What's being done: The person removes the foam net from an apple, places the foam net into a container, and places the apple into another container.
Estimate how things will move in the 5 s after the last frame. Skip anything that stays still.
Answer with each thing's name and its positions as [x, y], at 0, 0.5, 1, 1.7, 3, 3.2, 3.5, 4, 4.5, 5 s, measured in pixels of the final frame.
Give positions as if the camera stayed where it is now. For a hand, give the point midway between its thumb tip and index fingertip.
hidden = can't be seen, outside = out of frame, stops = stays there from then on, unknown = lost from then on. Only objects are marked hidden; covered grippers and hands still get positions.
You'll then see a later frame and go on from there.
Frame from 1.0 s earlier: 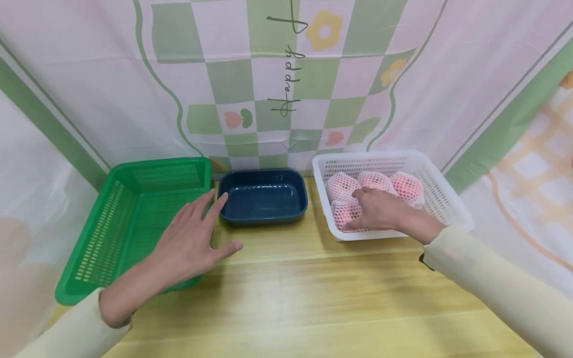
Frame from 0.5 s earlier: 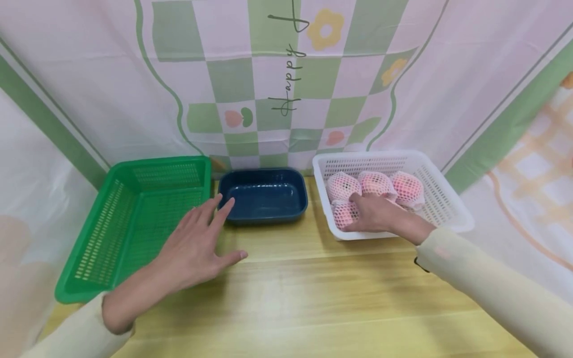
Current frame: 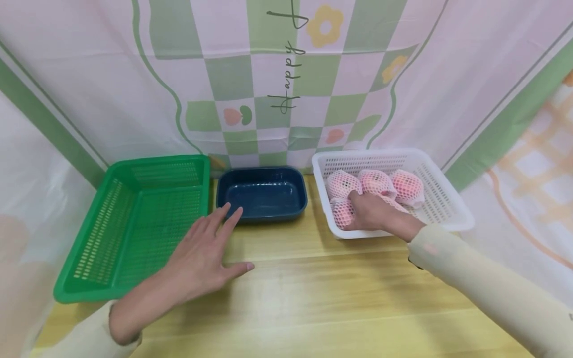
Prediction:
red apple: [343, 213] [343, 212] [346, 210] [348, 199] [282, 252] [279, 258] stops
white foam net: [342, 213] [342, 212] [345, 210] [346, 199] [279, 252] [276, 258] stops
left hand: [258, 235] [263, 243] [271, 253] [273, 260] [265, 260] [265, 260] unknown
right hand: [359, 216] [357, 215] [359, 210] [361, 197] [295, 252] [293, 259] [291, 262] stops

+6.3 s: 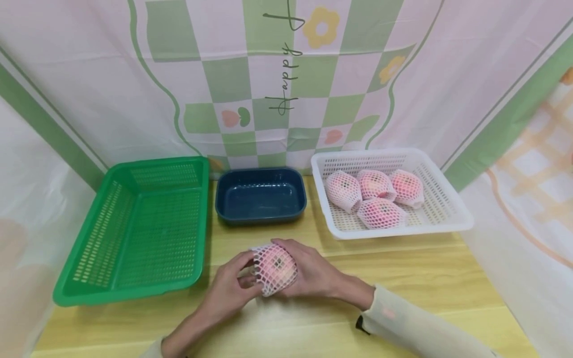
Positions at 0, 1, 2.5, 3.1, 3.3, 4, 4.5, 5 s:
red apple: [277, 267] [269, 271] [257, 269] [253, 267] [252, 267] [252, 272] [243, 270] [211, 236]
white foam net: [274, 268] [271, 270] [266, 267] [262, 264] [261, 262] [263, 206] [262, 181] [270, 181]
left hand: [277, 270] [279, 275] [270, 267] [267, 267] [268, 268] [271, 268] [264, 267] [228, 234]
right hand: [286, 267] [280, 267] [285, 263] [288, 259] [290, 252] [287, 197] [278, 170] [284, 169]

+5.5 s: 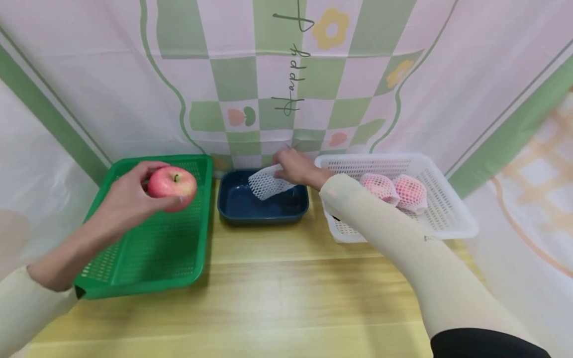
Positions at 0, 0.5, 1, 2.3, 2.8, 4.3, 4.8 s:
red apple: [172, 187] [148, 173] [149, 187] [148, 197] [148, 199] [151, 202] [146, 198]
white foam net: [269, 182] [274, 185] [279, 186] stops
left hand: [189, 183] [162, 167] [163, 184] [161, 195] [162, 200] [153, 184] [160, 180]
right hand: [286, 172] [289, 176] [292, 176] [315, 180] [352, 180] [402, 215] [395, 215]

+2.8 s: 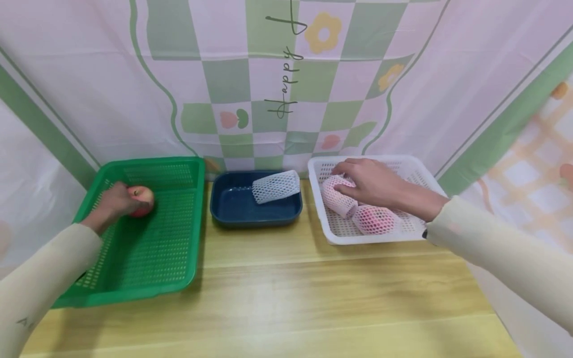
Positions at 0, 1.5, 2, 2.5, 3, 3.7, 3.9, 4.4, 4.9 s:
red apple: [374, 219] [374, 219] [374, 219] [374, 219] [371, 217] [371, 216] [373, 215] [373, 205] [369, 195]
white foam net: [374, 219] [374, 219] [374, 219] [374, 219] [369, 217] [369, 216] [371, 215] [372, 205] [367, 195]
left hand: [153, 203] [143, 186] [151, 183] [162, 184] [172, 190] [184, 192] [186, 192] [191, 194] [199, 198]
right hand: [344, 182] [394, 216] [387, 217] [386, 217] [382, 216] [382, 214] [386, 219] [389, 212] [381, 204]

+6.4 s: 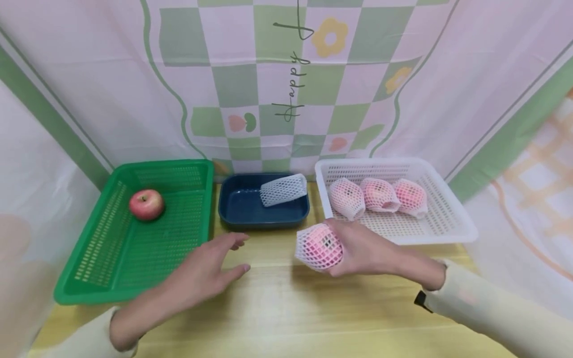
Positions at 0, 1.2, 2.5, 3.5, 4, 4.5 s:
red apple: [322, 248] [296, 281] [293, 278] [293, 275] [293, 272] [292, 270]
white foam net: [320, 248] [293, 281] [291, 278] [290, 276] [291, 272] [289, 271]
left hand: [260, 253] [273, 276] [275, 279] [275, 278] [273, 272] [279, 271]
right hand: [333, 251] [309, 283] [305, 277] [305, 274] [303, 273] [302, 270]

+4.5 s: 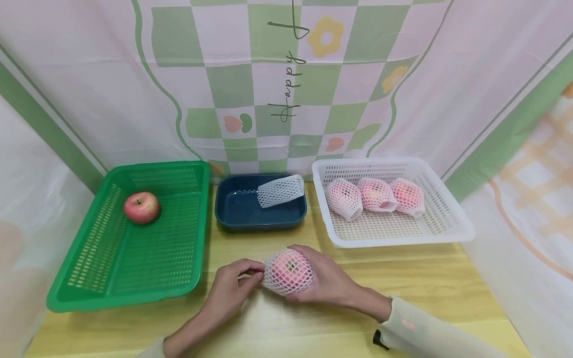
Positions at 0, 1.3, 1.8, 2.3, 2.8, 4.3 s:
red apple: [290, 271] [280, 275] [275, 273] [267, 272] [259, 271] [207, 242]
white foam net: [287, 272] [280, 277] [282, 274] [280, 271] [287, 258] [271, 206]
left hand: [277, 273] [285, 275] [285, 273] [281, 270] [275, 269] [221, 239]
right hand: [300, 272] [285, 278] [291, 275] [296, 267] [309, 257] [295, 203]

